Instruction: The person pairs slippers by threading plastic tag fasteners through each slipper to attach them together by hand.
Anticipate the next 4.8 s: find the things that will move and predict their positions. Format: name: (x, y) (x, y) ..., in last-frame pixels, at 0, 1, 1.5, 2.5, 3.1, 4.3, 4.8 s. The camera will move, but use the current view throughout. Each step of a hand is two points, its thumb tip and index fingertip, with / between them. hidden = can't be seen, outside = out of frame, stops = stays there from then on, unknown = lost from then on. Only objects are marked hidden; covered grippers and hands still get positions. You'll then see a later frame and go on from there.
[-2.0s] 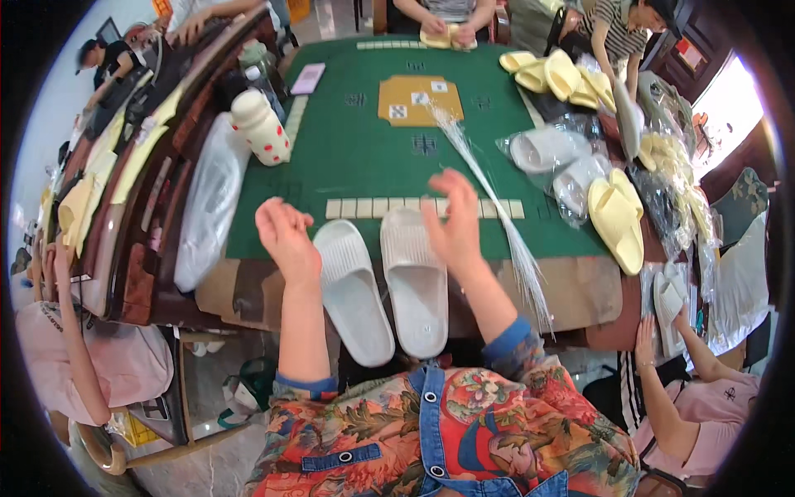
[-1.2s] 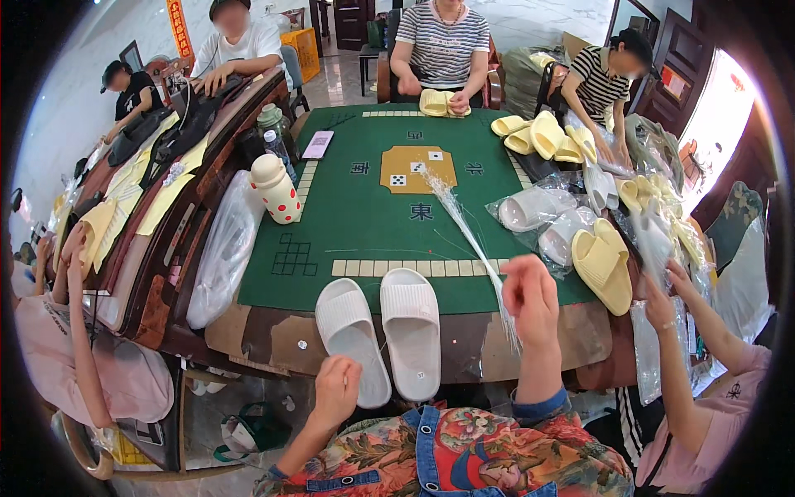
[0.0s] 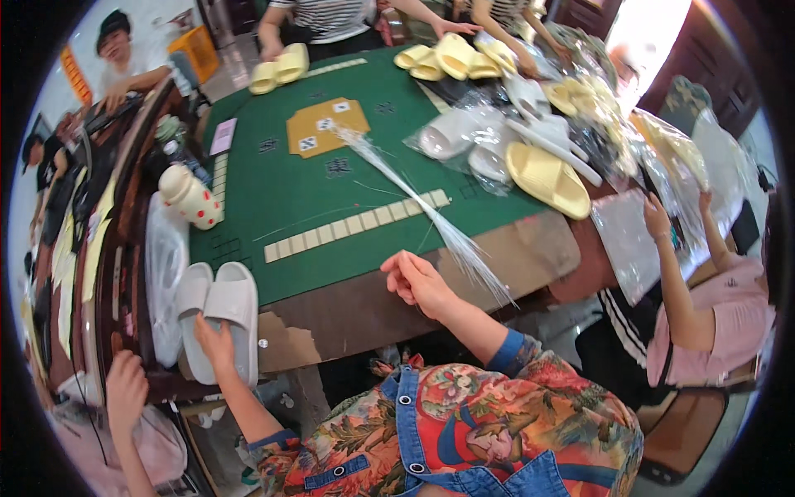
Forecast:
white slipper: (195, 318) (208, 303) hidden hidden hidden hidden hidden
white slipper: (554, 150) (554, 150) (541, 162) (430, 165) (292, 306) (316, 274) (316, 274)
white slipper: (553, 132) (553, 132) (551, 139) (472, 86) (362, 249) stops
yellow slipper: (547, 179) (547, 179) (547, 179) (547, 179) (547, 179) (523, 198) (492, 241)
yellow slipper: (547, 145) (547, 145) (547, 145) (547, 145) (547, 145) (559, 172) (530, 211)
bundle of plastic tag fasteners: (422, 204) (422, 204) (422, 204) (422, 204) (420, 206) (377, 182) (377, 182)
left hand: (223, 321)/(199, 311) (318, 320)/(303, 299) (348, 340)/(344, 329) (334, 467)/(370, 459) (304, 318)/(267, 300) (325, 316)/(316, 300) (454, 260)/(442, 238)
right hand: (403, 254)/(387, 269) (574, 164)/(569, 168) (561, 136)/(565, 132) (475, 124)/(479, 112) (455, 216)/(465, 218) (543, 178)/(548, 180) (515, 203)/(514, 220)

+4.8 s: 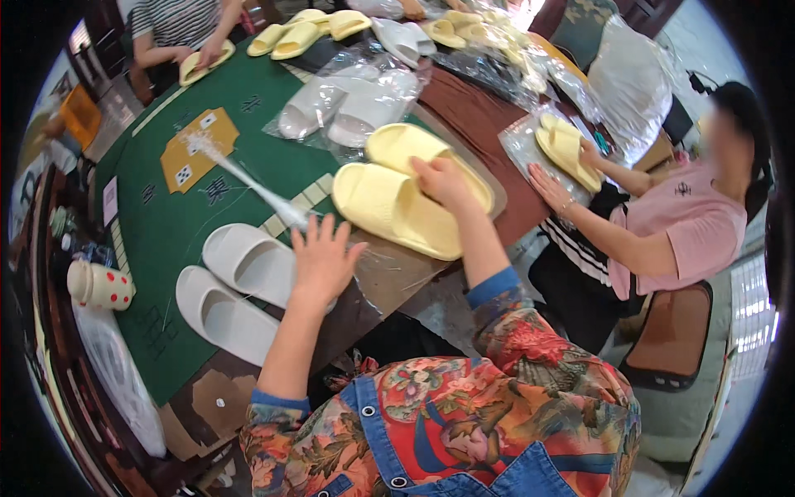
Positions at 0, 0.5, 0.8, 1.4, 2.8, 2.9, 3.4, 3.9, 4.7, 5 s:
white slipper: (226, 316) (226, 316) (226, 316) (216, 321) (220, 328) (220, 328) (220, 328) (199, 317) (237, 347) (226, 350)
white slipper: (258, 266) (258, 266) (258, 266) (258, 266) (258, 266) (258, 266) (258, 266) (248, 261) (301, 296) (289, 302)
yellow slipper: (395, 210) (393, 216) (376, 218) stops
yellow slipper: (429, 163) (415, 163) (410, 175) stops
thin plastic tag fastener: hidden hidden hidden (284, 230) (256, 291) (264, 296) (255, 286) (237, 279) (287, 316) (264, 319)
left hand: (360, 245)/(341, 225) (391, 240)/(366, 197) (362, 247)/(331, 207) (260, 321)/(254, 324) (196, 361)/(200, 358) (199, 363)/(203, 360) (234, 307)/(240, 306) (221, 285)/(220, 285) (261, 324)/(256, 324) (225, 333)/(220, 334)
right hand: (409, 159)/(415, 177) (426, 185)/(425, 195) (394, 201)/(389, 215) (285, 205)/(286, 211) (364, 178)/(358, 189) (373, 168)/(361, 181) (272, 267)/(272, 265) (243, 269)/(242, 267) (294, 298)/(296, 293) (294, 304)/(284, 294)

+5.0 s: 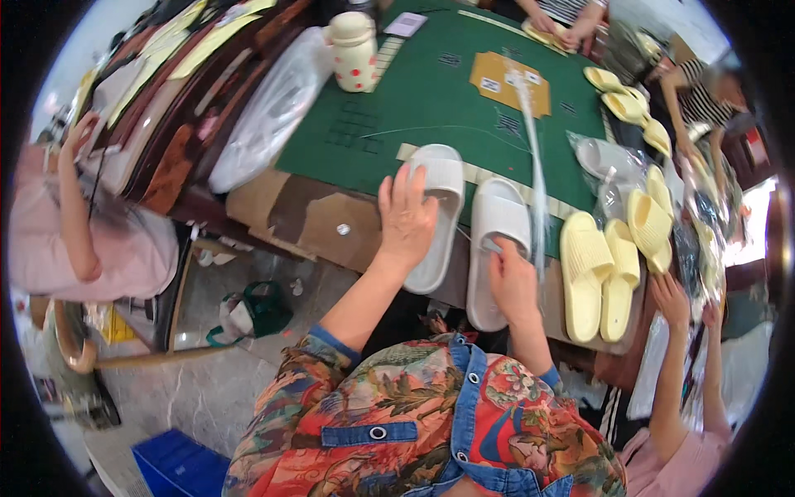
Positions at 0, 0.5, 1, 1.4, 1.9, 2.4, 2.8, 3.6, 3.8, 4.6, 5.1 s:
white slipper: (432, 216) (449, 228) (444, 237) (442, 229) (447, 227) (447, 227) (447, 227) (447, 227) (447, 227) (426, 211) (302, 169)
white slipper: (499, 251) (502, 248) (501, 245) (496, 249) (495, 249) (495, 249) (495, 249) (495, 249) (495, 249) (477, 244) (352, 201)
thin plastic tag fastener: (470, 236) (469, 240) (468, 243) (467, 246) (476, 239) (477, 241) (475, 243) (471, 166) (513, 161) hidden hidden
left hand: (433, 205)/(429, 201) (461, 204)/(456, 201) (465, 217)/(463, 212) (442, 212)/(440, 211) (447, 225)/(450, 218) (446, 240)/(446, 240) (456, 229)/(453, 226) (472, 184)/(469, 174) (453, 193)/(449, 181) (465, 217)/(451, 188) (326, 176)/(321, 169)
right hand: (497, 255)/(500, 242) (506, 232)/(510, 227) (489, 247)/(489, 240) (483, 247)/(488, 240) (499, 257)/(502, 252) (500, 251)/(503, 245) (493, 254)/(495, 248) (482, 172)/(482, 171) (518, 177)/(517, 173) (501, 192)/(498, 189) (553, 202)/(547, 197)

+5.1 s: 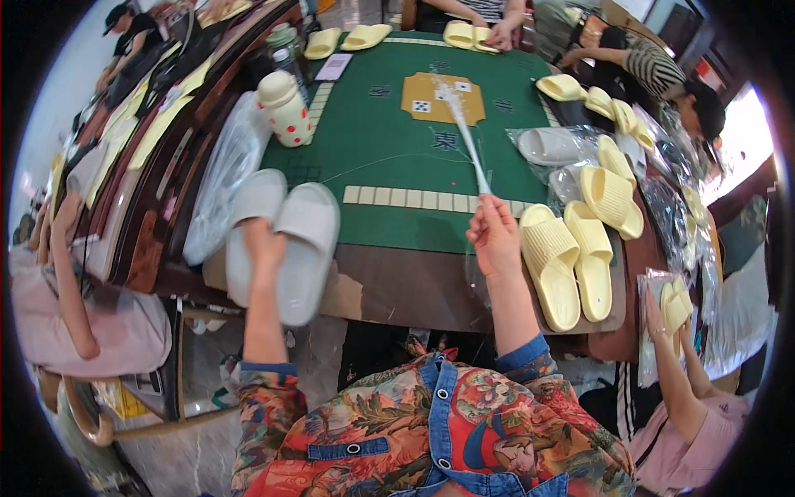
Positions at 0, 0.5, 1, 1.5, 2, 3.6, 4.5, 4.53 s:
white slipper: (253, 234) (230, 238) stops
white slipper: (304, 252) (276, 248) (273, 255) stops
yellow slipper: (549, 265) (549, 265) (549, 265) (544, 269) (398, 269) (387, 281) stops
yellow slipper: (590, 260) (590, 260) (590, 260) (591, 256) (448, 233) (431, 244) (451, 249) (451, 249)
thin plastic tag fastener: (470, 263) (448, 275) (486, 333) hidden hidden (407, 250) (391, 282) (392, 281)
left hand: (276, 235)/(270, 230) (262, 249)/(239, 237) (416, 289)/(421, 275) (425, 297)/(430, 287) (368, 254)/(345, 226) (416, 193)/(416, 200) (342, 216)/(342, 218) (345, 218)/(345, 220)
right hand: (486, 200)/(479, 197) (462, 226)/(455, 227) (531, 266)/(533, 265) (575, 258)/(583, 270) (429, 252)/(441, 255) (419, 227)/(416, 228) (428, 297)/(427, 288) (425, 294)/(425, 287)

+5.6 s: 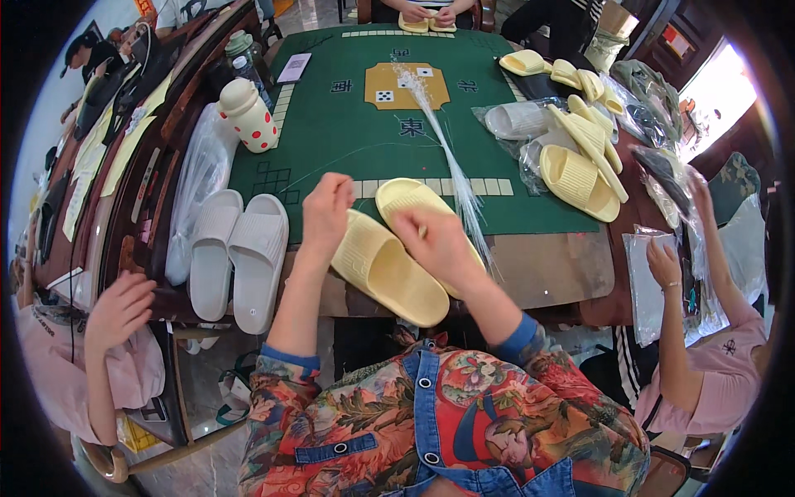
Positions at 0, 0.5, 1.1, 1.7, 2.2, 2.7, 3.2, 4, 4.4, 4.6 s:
yellow slipper: (386, 267) (386, 267) (386, 267) (386, 267) (386, 267) (392, 266) (385, 264) (235, 251) (224, 242) (226, 246)
yellow slipper: (422, 224) (422, 224) (422, 224) (422, 224) (422, 224) (422, 224) (422, 224) (283, 245) (269, 242) (271, 241)
thin plastic tag fastener: (370, 209) (382, 196) (393, 195) (386, 200) (386, 198) hidden hidden hidden hidden hidden
left hand: (354, 182)/(354, 184) (373, 195)/(371, 183) (387, 195)/(383, 183) (386, 204)/(371, 177) (380, 204)/(373, 178) (424, 246)/(429, 216) (416, 290)/(390, 258) (263, 237)/(250, 239) (246, 238)/(229, 237) (251, 257)/(232, 247)
right hand: (402, 222)/(402, 214) (392, 191)/(385, 186) (403, 182)/(400, 179) (394, 197)/(392, 194) (395, 201)/(392, 197) (479, 163)/(470, 158) (536, 221)/(530, 220) (478, 242)/(470, 237) (517, 242)/(508, 239) (589, 223)/(584, 222)

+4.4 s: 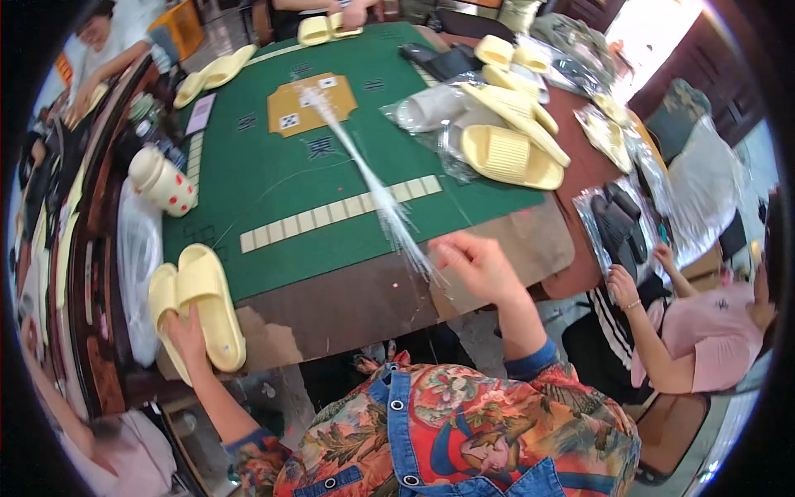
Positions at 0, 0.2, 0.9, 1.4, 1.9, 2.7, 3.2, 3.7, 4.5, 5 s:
yellow slipper: (515, 121) (515, 121) (515, 121) (500, 150) (516, 126) (293, 314) (297, 318) stops
yellow slipper: hidden hidden (537, 161) (527, 173) (508, 156) (322, 264) (313, 282) (333, 273) stops
yellow slipper: (511, 157) (511, 157) (475, 191) stops
left hand: (189, 308)/(175, 311) (197, 329)/(177, 324) (312, 318)/(300, 300) (323, 331)/(313, 315) (319, 333)/(310, 318) (247, 311)/(225, 287) (277, 294)/(244, 272) (328, 267)/(289, 228) (300, 232)/(305, 236) (302, 234)/(307, 233)
right hand: (446, 247)/(436, 245) (525, 200)/(520, 199) (482, 208)/(487, 201) (521, 137)/(532, 125) (533, 112)/(527, 111) (315, 296)/(314, 274) (347, 242)/(328, 243) (353, 283)/(345, 288) (319, 257)/(314, 250) (317, 261)/(314, 252)

